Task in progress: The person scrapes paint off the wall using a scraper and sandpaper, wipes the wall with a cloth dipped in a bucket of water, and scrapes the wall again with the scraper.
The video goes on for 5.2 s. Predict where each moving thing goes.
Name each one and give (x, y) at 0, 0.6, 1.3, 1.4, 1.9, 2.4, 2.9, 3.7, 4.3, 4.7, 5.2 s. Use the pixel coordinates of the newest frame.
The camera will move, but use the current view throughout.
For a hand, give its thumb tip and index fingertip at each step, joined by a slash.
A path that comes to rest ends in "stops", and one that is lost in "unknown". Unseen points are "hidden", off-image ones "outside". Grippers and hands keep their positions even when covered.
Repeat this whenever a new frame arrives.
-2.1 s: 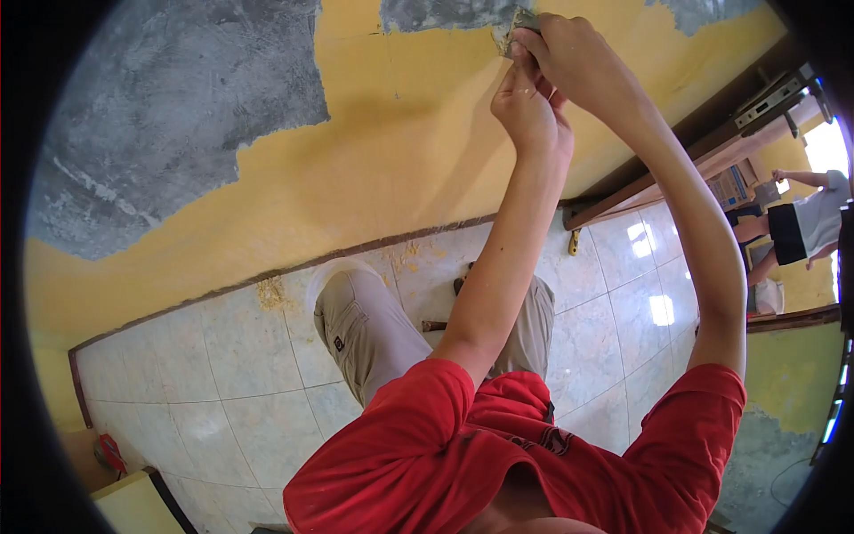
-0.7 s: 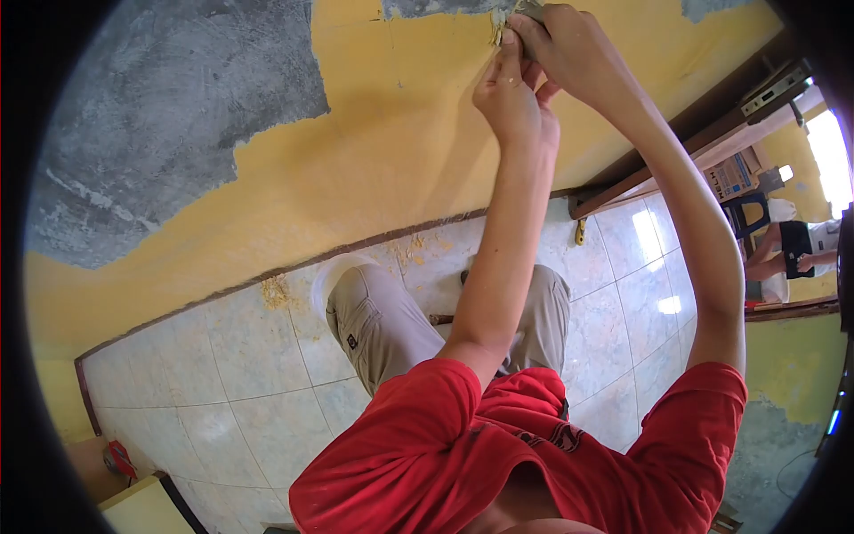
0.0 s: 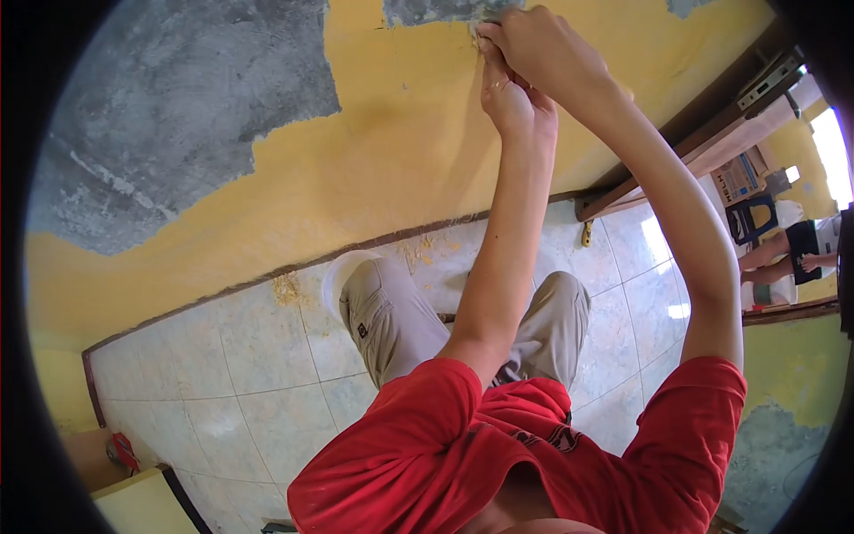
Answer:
metal paint scraper with yellow handle: (496, 24) (500, 66) (484, 271) (478, 277) (477, 284) (472, 277) (546, 43) (535, 30) (534, 29) (530, 29) (517, 27)
left hand: (482, 47)/(498, 32) (472, 281)/(467, 274) (476, 285)/(472, 288) (476, 290)/(472, 294) (487, 269)/(485, 269) (342, 209)/(347, 216) (522, 75)/(537, 72) (515, 47)/(532, 38) (509, 41)/(528, 42) (499, 39)/(519, 41) (489, 45)/(508, 44)
right hand: (494, 30)/(522, 41) (504, 78)/(493, 94) (475, 273)/(478, 278) (471, 280)/(477, 282) (471, 288)/(477, 285) (469, 276)/(470, 276) (555, 47)/(566, 57) (542, 40)/(558, 49) (533, 32)/(544, 44) (517, 26)/(534, 40) (508, 24)/(521, 43)

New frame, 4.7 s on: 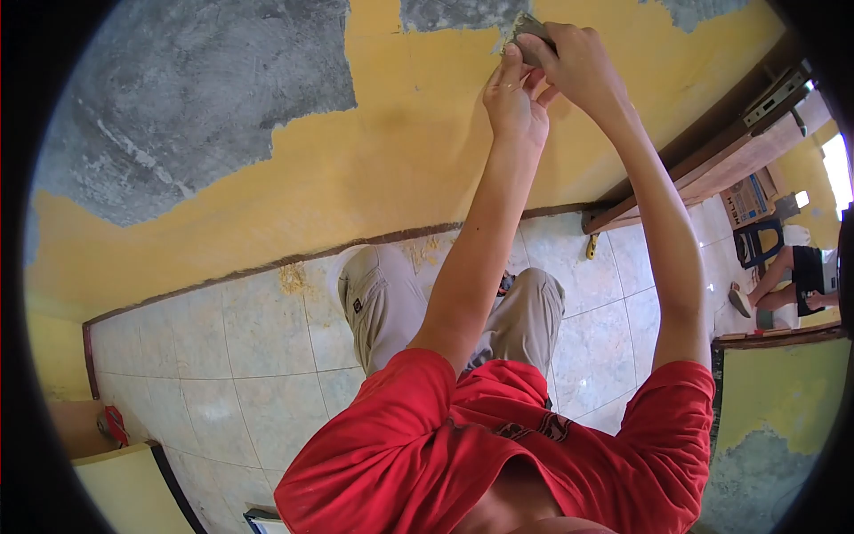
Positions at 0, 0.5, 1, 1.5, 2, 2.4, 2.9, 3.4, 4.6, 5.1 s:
metal paint scraper with yellow handle: (534, 39) (522, 37) (514, 32) (516, 44) (504, 39) (501, 36) (498, 41) (518, 34) (498, 35) (494, 39)
left hand: (505, 48)/(524, 50) (496, 53)/(514, 53) (494, 51)/(515, 48) (491, 52)/(508, 50) (491, 55)/(507, 49) (486, 51)/(501, 48) (471, 52)/(489, 59) (495, 53)/(512, 47) (482, 51)/(497, 43) (475, 55)/(491, 50)
right hand: (521, 36)/(538, 49) (511, 34)/(525, 52) (514, 32)/(539, 43) (512, 31)/(528, 45) (502, 32)/(538, 44) (502, 36)/(534, 42) (493, 37)/(513, 46) (528, 45)/(542, 44) (503, 34)/(531, 45) (495, 42)/(526, 45)

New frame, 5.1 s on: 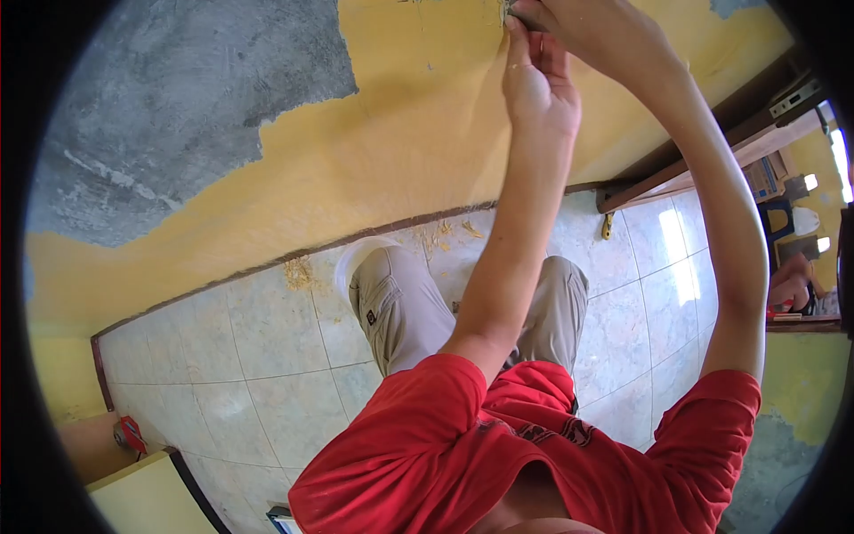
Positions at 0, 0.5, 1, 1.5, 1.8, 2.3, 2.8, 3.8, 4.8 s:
metal paint scraper with yellow handle: (523, 9) (526, 7) (514, 66) (717, 360) (743, 329) (715, 286) (616, 386) hidden (150, 326)
left hand: (497, 28)/(515, 22) (501, 39)/(514, 33) (438, 269)/(439, 270) (289, 526)/(299, 515) outside outside outside unknown
right hand: (529, 13)/(564, 19) (537, 30)/(550, 33) (519, 74)/(528, 94) (707, 355)/(706, 361) (732, 321)/(735, 332) (705, 292)/(707, 297) (617, 400)/(611, 384) (568, 434)/(572, 405) (154, 340)/(150, 325)

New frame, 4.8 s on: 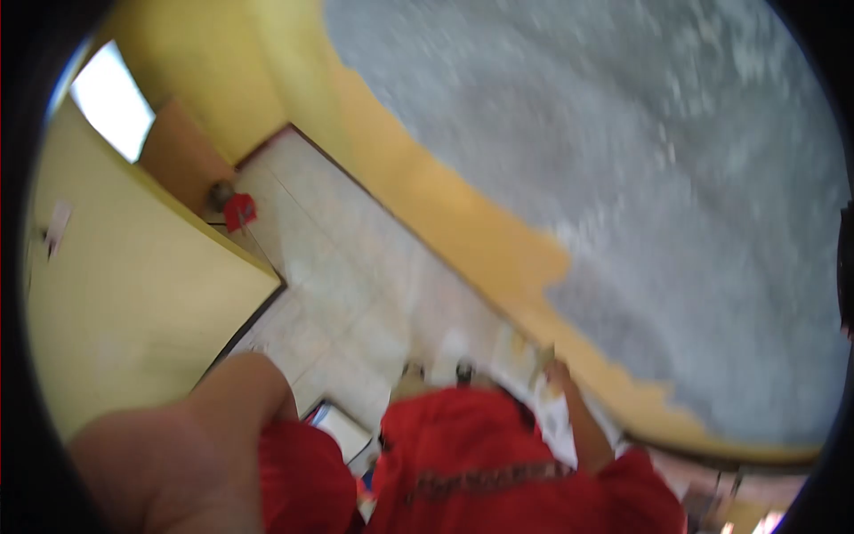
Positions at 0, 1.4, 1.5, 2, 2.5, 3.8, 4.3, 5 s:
metal paint scraper with yellow handle: (546, 360) (551, 517) (573, 507) (634, 432) hidden (649, 445) (689, 444) (618, 467)
left hand: outside (429, 434)/(420, 434) (451, 437)/(443, 433) (502, 410)/(499, 405) (482, 423)/(481, 421) (489, 493)/(486, 488) (536, 509)/(533, 503) (518, 527)/(514, 523)
right hand: (540, 363)/(545, 359) (550, 516)/(543, 517) (574, 505)/(568, 507) (637, 425)/(639, 423) (588, 447)/(585, 451) (645, 452)/(647, 450) (678, 462)/(678, 456) (628, 466)/(626, 469)

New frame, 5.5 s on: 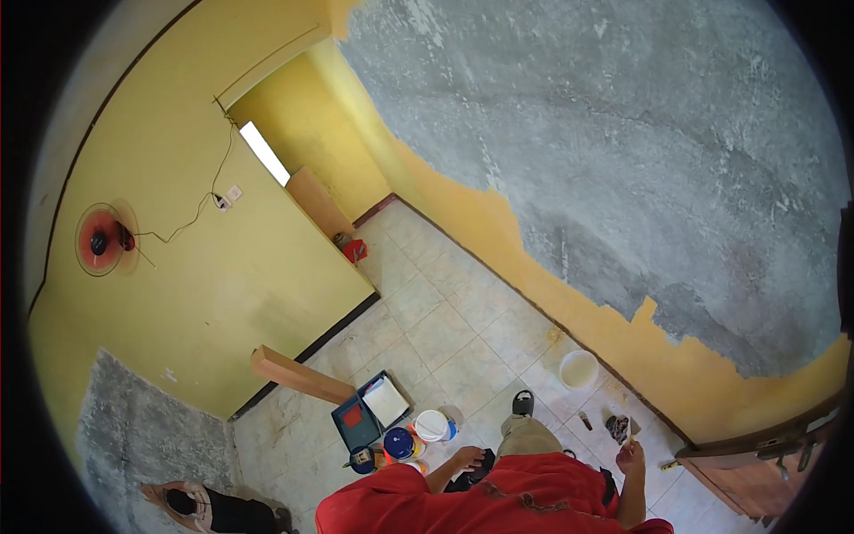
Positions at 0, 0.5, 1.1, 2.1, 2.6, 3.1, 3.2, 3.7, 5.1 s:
metal paint scraper with yellow handle: (630, 435) (624, 434) (612, 404) (672, 364) (677, 356) stops
left hand: (481, 452)/(486, 452) (476, 455)/(481, 456) (465, 375)/(469, 376) (667, 363)/(676, 365) (671, 356)/(679, 356) stops
right hand: (633, 439)/(630, 443) (620, 444)/(619, 445) (603, 416)/(603, 415) (670, 366)/(673, 371) (674, 358)/(678, 363) stops

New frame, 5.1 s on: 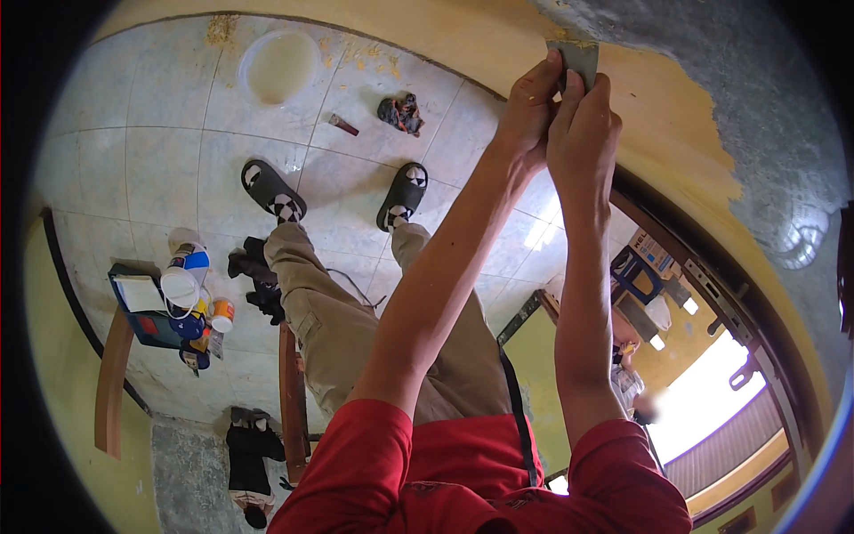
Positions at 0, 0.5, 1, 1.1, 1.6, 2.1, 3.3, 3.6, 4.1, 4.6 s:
metal paint scraper with yellow handle: (578, 71) (574, 62) (574, 55) (575, 58) (545, 37) (571, 61) (541, 38) (559, 70) (560, 59) (557, 50)
left hand: (544, 53)/(579, 66) (542, 51)/(575, 59) (544, 49)/(569, 54) (542, 47)/(567, 51) (513, 27)/(542, 32) (540, 50)/(567, 61) (507, 26)/(530, 30) (529, 60)/(552, 65) (527, 35)/(548, 42) (524, 38)/(545, 42)
right hand: (573, 79)/(574, 92) (570, 70)/(576, 87) (571, 61)/(573, 75) (571, 63)/(575, 76) (542, 44)/(549, 67) (567, 69)/(573, 96) (536, 40)/(543, 69) (557, 66)/(562, 93) (551, 52)/(556, 78) (546, 49)/(555, 74)

